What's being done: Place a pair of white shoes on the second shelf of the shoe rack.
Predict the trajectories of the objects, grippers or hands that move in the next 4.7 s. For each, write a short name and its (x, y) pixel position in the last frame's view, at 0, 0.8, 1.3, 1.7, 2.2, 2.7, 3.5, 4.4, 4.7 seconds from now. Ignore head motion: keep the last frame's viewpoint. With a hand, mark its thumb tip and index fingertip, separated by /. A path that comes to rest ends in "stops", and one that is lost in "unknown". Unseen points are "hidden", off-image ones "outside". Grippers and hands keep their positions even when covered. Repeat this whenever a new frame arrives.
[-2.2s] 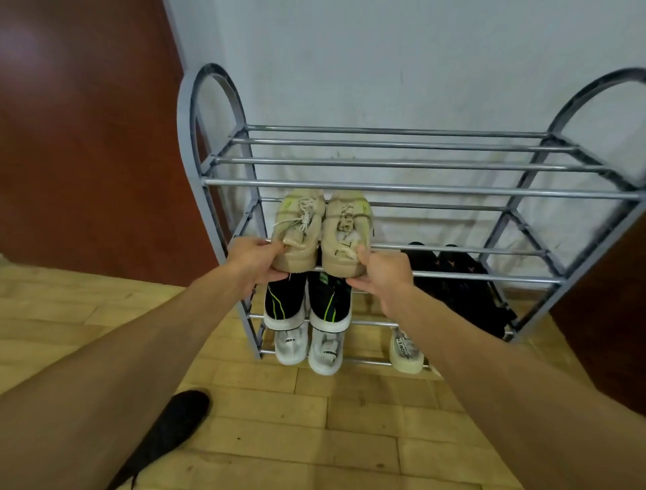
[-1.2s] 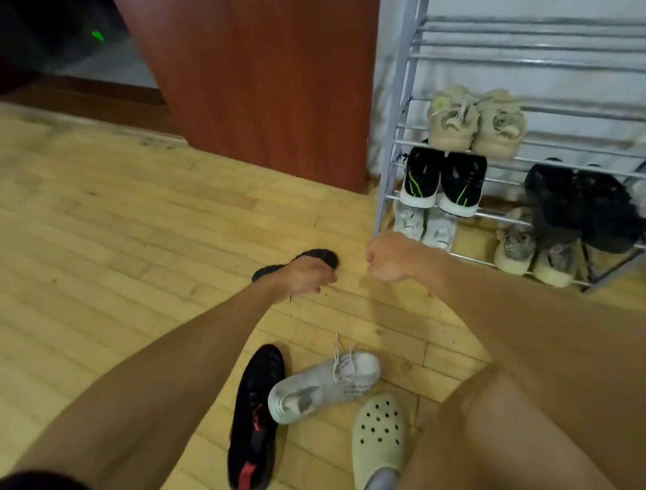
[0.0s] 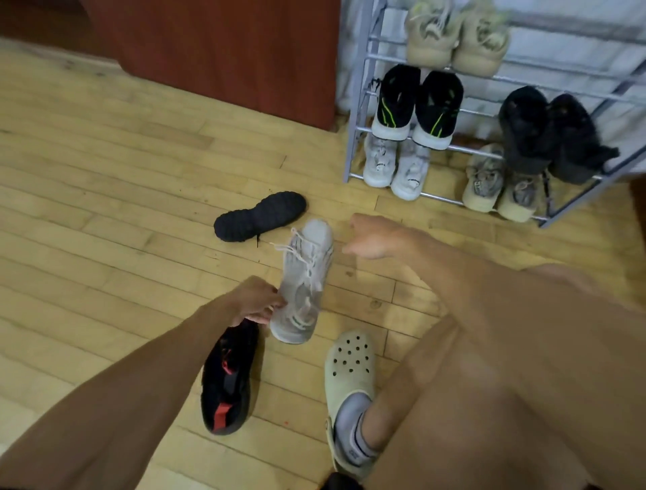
white sneaker with green heel stripe: (303, 281) outside outside (640, 319) (600, 307) (595, 287) (578, 94) (573, 67) (604, 56)
white sneaker with green heel stripe: hidden (645, 478) (645, 478) (645, 478) (620, 463) outside outside outside outside
left hand: (283, 305)/(283, 309) outside outside (618, 372)/(612, 355) (585, 361)/(591, 352) (597, 334)/(598, 328) (588, 122)/(567, 111) (605, 64)/(580, 71) outside/(622, 68)
right hand: (347, 247)/(349, 233) outside outside (543, 469)/(550, 489) (558, 473)/(548, 468) (634, 433)/(630, 442) outside outside outside

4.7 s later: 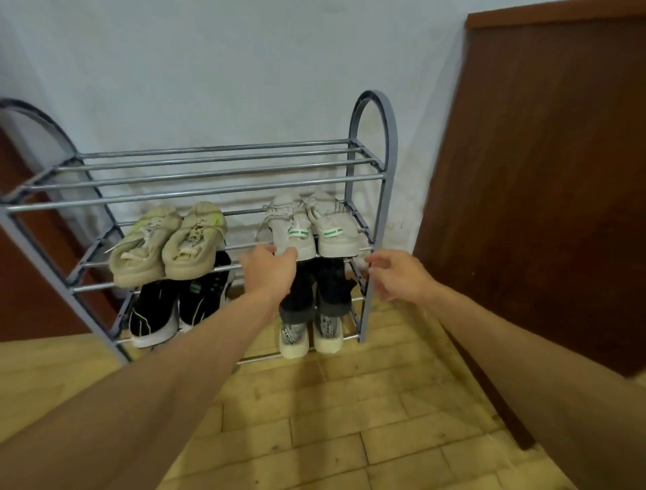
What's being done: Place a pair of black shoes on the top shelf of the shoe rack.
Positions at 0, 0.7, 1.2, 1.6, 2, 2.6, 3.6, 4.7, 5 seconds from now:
black sneaker with red tabs: outside outside outside outside outside outside outside (6, 438) (108, 245)
left hand: (292, 247)/(283, 248) outside outside outside (302, 399)/(312, 407) outside outside outside outside
right hand: (370, 269)/(363, 258) outside outside outside outside/(438, 426) (45, 452)/(76, 427) outside (140, 432)/(159, 394) (202, 304)/(195, 282)

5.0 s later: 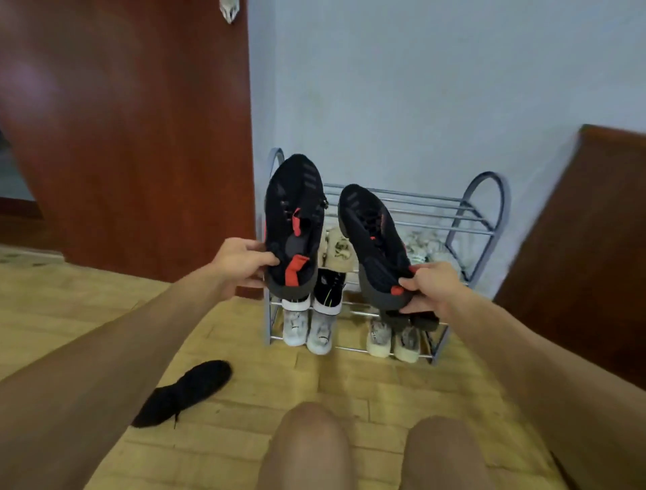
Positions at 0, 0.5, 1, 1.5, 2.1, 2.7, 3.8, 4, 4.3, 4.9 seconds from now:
black sneaker with red tabs: (376, 247) (359, 191) (353, 196) stops
black sneaker with red tabs: (294, 226) (314, 181) (317, 192) stops
black sneaker with gray mesh pattern: (184, 393) (184, 393) (184, 393) (184, 393) (184, 393) (198, 388) (401, 270) (458, 289) (509, 344) outside
left hand: (277, 263)/(281, 255) (302, 197)/(304, 193) (308, 192)/(308, 194) (264, 205)/(268, 203) (175, 362)/(173, 356) (181, 418)/(172, 398) (363, 301)/(364, 286) (446, 326)/(432, 312) (478, 389)/(486, 381) outside
right hand: (403, 285)/(399, 273) (366, 204)/(365, 201) (363, 202)/(361, 210) (315, 237)/(313, 240) (222, 350)/(220, 355) (239, 393)/(239, 398) (388, 307)/(394, 291) (456, 325)/(463, 309) (534, 380)/(534, 367) outside

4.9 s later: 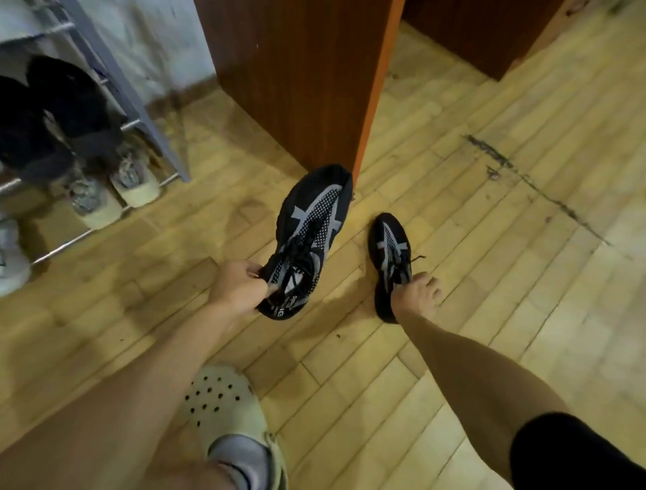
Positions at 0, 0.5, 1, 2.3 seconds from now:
black sneaker with gray mesh pattern: (306, 241) (248, 255) (153, 205) outside
black sneaker with gray mesh pattern: (390, 265) (364, 284) (278, 242) outside
left hand: (277, 287)/(272, 277) (243, 304)/(235, 299) (130, 275)/(125, 264) outside
right hand: (401, 288)/(419, 282) (362, 317)/(375, 316) (297, 279)/(307, 259) outside

